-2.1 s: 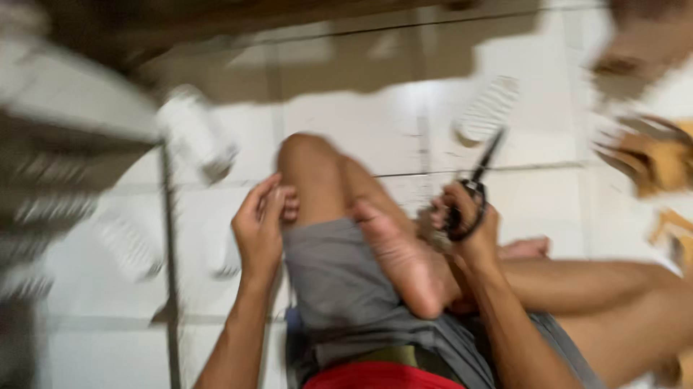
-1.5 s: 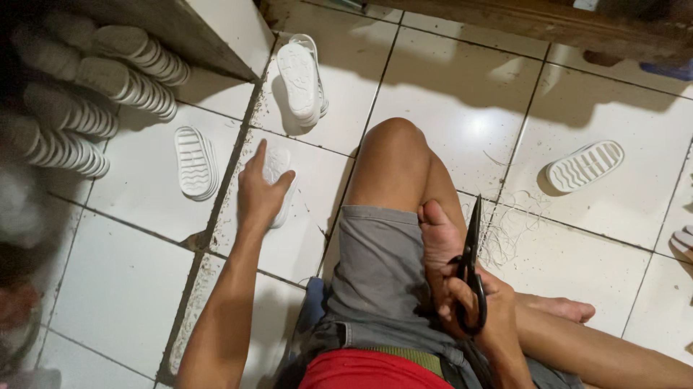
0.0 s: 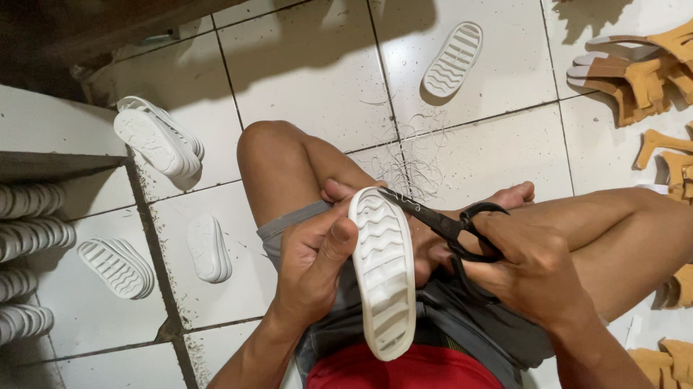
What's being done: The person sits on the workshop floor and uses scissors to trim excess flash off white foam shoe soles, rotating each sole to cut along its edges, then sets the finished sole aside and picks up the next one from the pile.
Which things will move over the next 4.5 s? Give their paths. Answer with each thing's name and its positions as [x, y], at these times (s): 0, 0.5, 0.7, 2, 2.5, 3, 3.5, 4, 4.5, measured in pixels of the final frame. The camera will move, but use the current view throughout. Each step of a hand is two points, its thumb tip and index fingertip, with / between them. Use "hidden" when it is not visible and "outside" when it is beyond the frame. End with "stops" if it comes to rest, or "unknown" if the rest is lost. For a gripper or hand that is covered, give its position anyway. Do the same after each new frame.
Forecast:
black scissors: [453, 230] [465, 231] [470, 232] [473, 245] [455, 245] [454, 221] [453, 230] [459, 235] [472, 222]
white foam shoe sole: [383, 270] [374, 284] [362, 289] [339, 209] [381, 219] [402, 204] [406, 230] [394, 289] [361, 280]
left hand: [345, 229]/[378, 194] [359, 217]/[395, 249] [361, 207]/[396, 250] [399, 273]/[369, 170] [423, 297]/[426, 239] [369, 222]/[361, 143] [369, 225]/[368, 163] [354, 215]/[389, 211] [402, 213]/[432, 224]
right hand: [462, 245]/[476, 232] [472, 249]/[501, 240] [475, 251]/[510, 243] [461, 282]/[496, 262] [451, 267]/[480, 253] [464, 237]/[478, 224] [462, 250]/[478, 229] [476, 244]/[497, 240] [445, 258]/[443, 243]

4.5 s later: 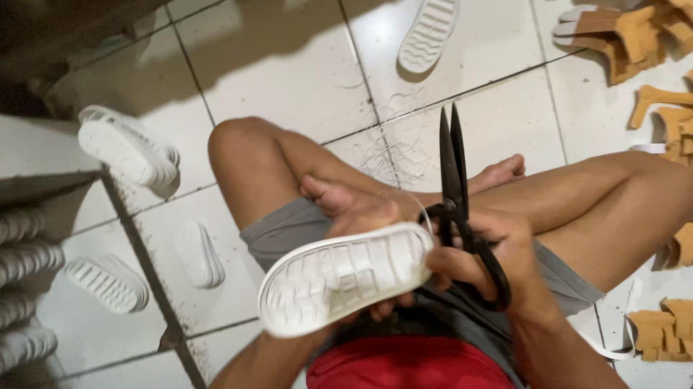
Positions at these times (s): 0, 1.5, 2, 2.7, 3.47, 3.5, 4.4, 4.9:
black scissors: [457, 207] [453, 245] [427, 229] [424, 206] [418, 143] [414, 144] [423, 183] [447, 210]
white foam shoe sole: [346, 279] [303, 228] [363, 243] [366, 200] [426, 31] stops
white foam shoe sole: [103, 285] [103, 285] [103, 285] [103, 285] [77, 291] [79, 294] [124, 241] [297, 209]
left hand: [382, 207]/[416, 213] [375, 272]/[343, 194] [385, 300]/[392, 226] [331, 168]/[342, 161] [119, 267]/[83, 271] [119, 274]/[79, 281] [135, 207]/[117, 192] [264, 149]/[282, 91]
right hand: [431, 248]/[429, 232] [444, 281]/[470, 257] [440, 254]/[455, 230] [408, 232]/[403, 227] [404, 176]/[398, 166] [405, 183]/[394, 166] [409, 195]/[408, 192] [440, 230]/[429, 226]

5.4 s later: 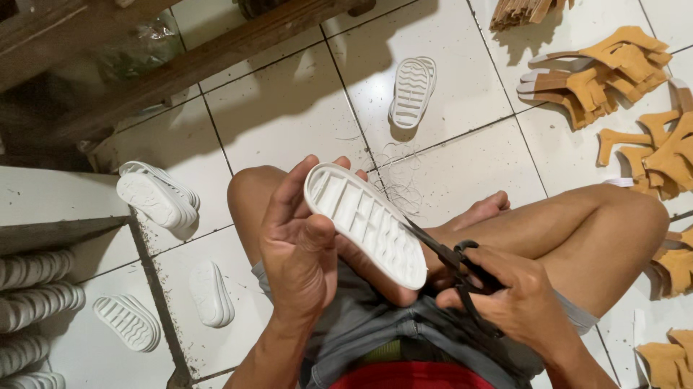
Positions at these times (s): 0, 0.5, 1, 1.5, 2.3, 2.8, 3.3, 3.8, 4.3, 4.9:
black scissors: [453, 261] [440, 254] [430, 249] [444, 266] [455, 273] [465, 262] [442, 260] [449, 269] [452, 279] [441, 259]
white foam shoe sole: [366, 226] [395, 241] [388, 266] [375, 297] [360, 308] [361, 300] [340, 222] [322, 249] [342, 230] [374, 288]
left hand: [317, 225]/[316, 165] [365, 242]/[353, 187] [360, 259]/[357, 211] [343, 257]/[375, 237] [354, 247]/[392, 271] [405, 264]/[429, 273] [380, 262]/[365, 202] [385, 285]/[349, 212] [382, 294]/[366, 220] [396, 362]/[420, 277]
right hand: [442, 301]/[464, 258] [442, 274]/[455, 252] [440, 269]/[452, 250] [435, 289]/[467, 274] [443, 293]/[471, 267] [444, 297]/[441, 278] [435, 290]/[428, 279] [438, 304]/[460, 277] [441, 307]/[470, 287] [430, 289]/[433, 259]

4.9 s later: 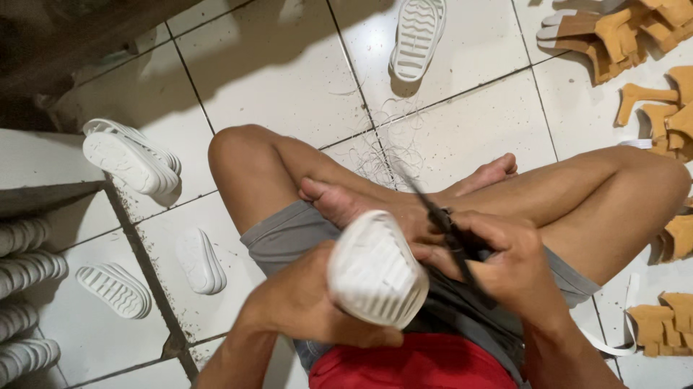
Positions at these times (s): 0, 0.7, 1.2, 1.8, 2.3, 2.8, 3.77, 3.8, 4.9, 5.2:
black scissors: [446, 229] [453, 238] [451, 233] [463, 238] [468, 243] [470, 223] [460, 197] [457, 205] [461, 241] [441, 235]
white foam shoe sole: [376, 270] [385, 233] [401, 262] [379, 291] [349, 295] [380, 245] [359, 249] [346, 241] [372, 231] [381, 243]
left hand: [397, 341]/[425, 251] [336, 214]/[350, 158] [368, 235]/[377, 187] [360, 222]/[401, 242] [369, 202]/[407, 247] [357, 163]/[415, 180] [409, 261]/[373, 174] [403, 257]/[366, 169] [404, 286]/[407, 230] [388, 292]/[409, 226]
right hand: [433, 261]/[436, 229] [455, 273]/[474, 232] [454, 258]/[473, 244] [452, 264]/[485, 238] [461, 273]/[488, 246] [475, 245]/[501, 220] [440, 231]/[428, 239] [438, 238]/[425, 246] [450, 262]/[487, 245] [448, 249]/[458, 222]

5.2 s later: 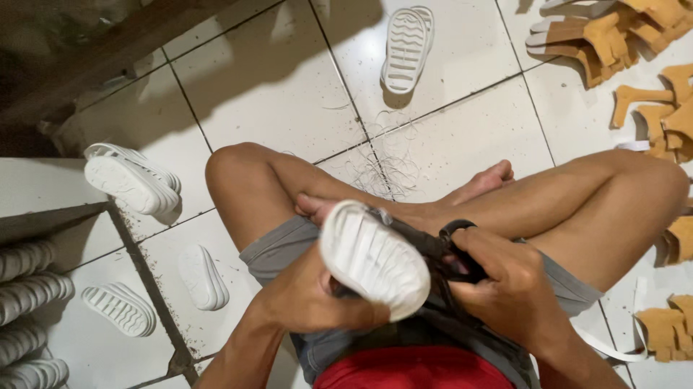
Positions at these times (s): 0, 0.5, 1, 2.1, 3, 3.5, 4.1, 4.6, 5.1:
black scissors: [435, 249] [457, 228] [435, 115] [377, 242] [427, 223] [441, 225] [452, 236] [454, 226] [462, 199]
white foam shoe sole: [375, 259] [382, 221] [405, 65] stops
white foam shoe sole: [200, 278] [200, 278] [200, 278] [183, 239] [375, 240] [368, 277] [345, 303] [382, 273] [363, 263]
left hand: [381, 311]/[401, 243] [383, 208]/[405, 198] [266, 200]/[268, 180] [144, 250]/[134, 215] [322, 232]/[342, 177] [332, 238]/[379, 227] [342, 218]/[392, 237] [338, 206]/[399, 198] [386, 229]/[409, 207]
right hand: [443, 263]/[452, 235] [436, 258]/[426, 244] [417, 116]/[408, 123] [379, 265]/[382, 260] [439, 248]/[450, 221] [452, 237]/[469, 232] [446, 266]/[485, 247] [468, 252]/[489, 222] [439, 243]/[429, 229]

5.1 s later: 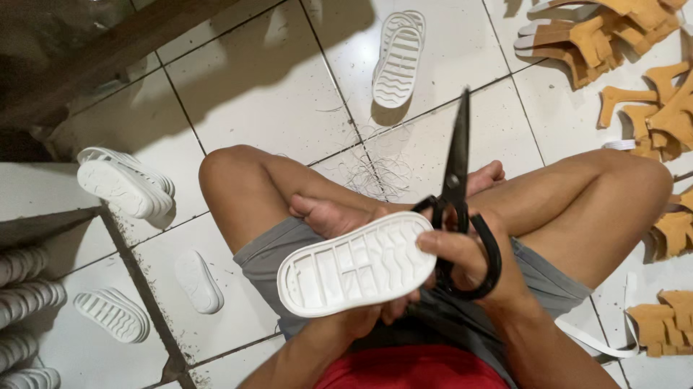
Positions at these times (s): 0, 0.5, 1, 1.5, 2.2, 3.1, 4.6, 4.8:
black scissors: [454, 198] [447, 236] [457, 245] [423, 240] [430, 229] [424, 229] [439, 238] [446, 243]
white foam shoe sole: [357, 264] [288, 223] [316, 224] [363, 246] [357, 220] [372, 240] [295, 240] [296, 263]
left hand: [379, 227]/[402, 207] [356, 259]/[318, 172] [366, 281]/[345, 191] [397, 320]/[397, 248] [314, 224]/[312, 164] [332, 242]/[328, 183] [364, 246]/[332, 174] [363, 265]/[321, 188]
right hand: [431, 241]/[421, 228] [435, 282]/[451, 236] [446, 276]/[480, 250] [435, 261]/[452, 248] [442, 244]/[449, 224] [433, 247]/[444, 224] [429, 276]/[431, 240] [433, 284]/[447, 247]

